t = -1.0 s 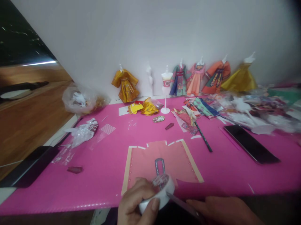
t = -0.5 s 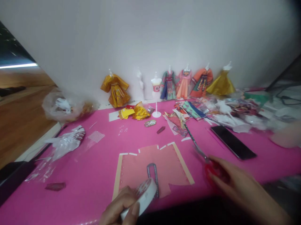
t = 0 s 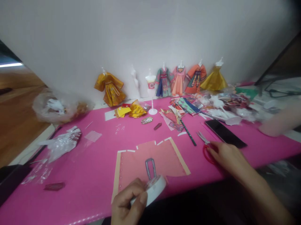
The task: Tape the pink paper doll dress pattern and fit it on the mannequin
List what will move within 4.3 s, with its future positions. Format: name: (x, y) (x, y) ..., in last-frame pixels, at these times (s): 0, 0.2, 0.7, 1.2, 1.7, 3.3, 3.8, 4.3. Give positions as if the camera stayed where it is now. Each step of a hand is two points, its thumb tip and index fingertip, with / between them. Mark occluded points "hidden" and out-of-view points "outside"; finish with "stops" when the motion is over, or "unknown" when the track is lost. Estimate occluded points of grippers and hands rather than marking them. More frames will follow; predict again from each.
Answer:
white tape roll: (154, 196) (155, 196) (156, 204) (156, 205) (154, 201) hidden hidden (94, 173)
white mini mannequin with pink jeweled sash: (151, 86) (151, 86) (151, 86) (151, 86) (151, 86) (149, 85) (146, 74) (145, 106)
right hand: (209, 147)/(208, 148) (209, 146)/(210, 149) (173, 194)/(170, 203) (174, 197)/(172, 208) (172, 192)/(171, 203) unknown

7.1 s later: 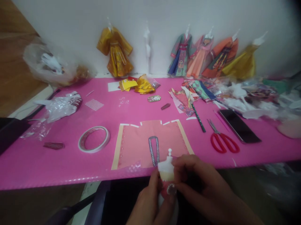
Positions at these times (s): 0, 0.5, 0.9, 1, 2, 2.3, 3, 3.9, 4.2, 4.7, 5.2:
white mini mannequin with pink jeweled sash: (168, 187) (168, 187) (169, 187) (169, 187) (145, 176) (147, 177) (149, 176) (149, 176) (150, 177) (153, 177) (158, 176)
left hand: (174, 186)/(173, 175) (175, 188)/(177, 178) (176, 185)/(174, 175) (175, 185)/(174, 177) (162, 190)/(159, 182) (166, 189)/(164, 185) (167, 184)/(165, 182) (166, 182)/(166, 183) (168, 184)/(167, 186) (169, 184)/(167, 183) (173, 189)/(168, 183)
right hand: (178, 184)/(172, 168) (180, 188)/(171, 181) (178, 176)/(182, 186) (179, 175)/(181, 185) (172, 186)/(173, 189) (170, 185)/(173, 189) (172, 186)/(173, 187) (174, 181)/(170, 187) (174, 181)/(172, 184) (173, 183)/(178, 189) (183, 173)/(188, 185)

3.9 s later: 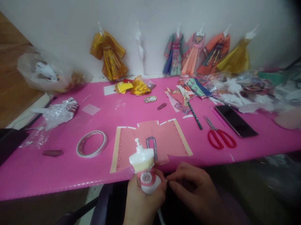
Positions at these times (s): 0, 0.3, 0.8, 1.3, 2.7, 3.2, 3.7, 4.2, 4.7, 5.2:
white mini mannequin with pink jeweled sash: (146, 178) (147, 178) (151, 178) (156, 176) (162, 180) (162, 180) (162, 181) (152, 174) (152, 173) (143, 167)
left hand: (163, 182)/(163, 183) (165, 183)/(164, 186) (167, 184)/(164, 183) (170, 189)/(166, 183) (173, 189)/(171, 173) (173, 191)/(171, 171) (174, 192)/(172, 170) (155, 180)/(156, 162) (144, 187)/(143, 161) (128, 170)/(122, 152)
right hand: (171, 180)/(168, 187) (171, 181)/(169, 184) (170, 183)/(176, 188) (179, 172)/(184, 183) (168, 171)/(172, 180) (169, 171)/(173, 181) (169, 168)/(170, 172) (163, 187)/(157, 168) (162, 190)/(155, 168) (162, 170)/(148, 156)

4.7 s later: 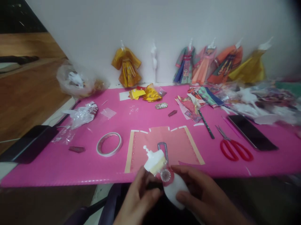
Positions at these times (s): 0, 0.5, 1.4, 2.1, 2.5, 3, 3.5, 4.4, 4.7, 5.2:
white mini mannequin with pink jeweled sash: (166, 176) (159, 168) (162, 172) (163, 174) (162, 174) (163, 174) stops
left hand: (159, 187)/(157, 164) (145, 169)/(139, 153) (152, 172)/(142, 155) (157, 176)/(144, 155) (156, 173)/(144, 156) (158, 174)/(145, 155) (156, 173)/(145, 155) (158, 171)/(146, 154) (160, 172)/(145, 155) (159, 172)/(147, 156)
right hand: (176, 193)/(169, 171) (176, 173)/(163, 158) (182, 173)/(172, 163) (183, 174)/(172, 165) (182, 174)/(172, 166) (183, 175)/(172, 167) (183, 172)/(173, 162) (184, 172)/(173, 164) stops

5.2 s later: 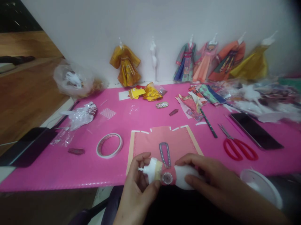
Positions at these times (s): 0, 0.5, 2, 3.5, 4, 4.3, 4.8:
white mini mannequin with pink jeweled sash: (168, 175) (170, 176) (171, 177) (175, 179) (178, 179) stops
left hand: (162, 175)/(149, 157) (162, 177)/(151, 157) (163, 178)/(152, 155) (165, 178)/(157, 158) (171, 185)/(165, 165) (170, 185)/(165, 167) (169, 188)/(165, 168)
right hand: (187, 177)/(177, 167) (188, 178)/(178, 169) (189, 182)/(179, 173) (181, 181)/(174, 166) (175, 181)/(169, 173) (176, 182)/(169, 172) (176, 186)/(169, 171)

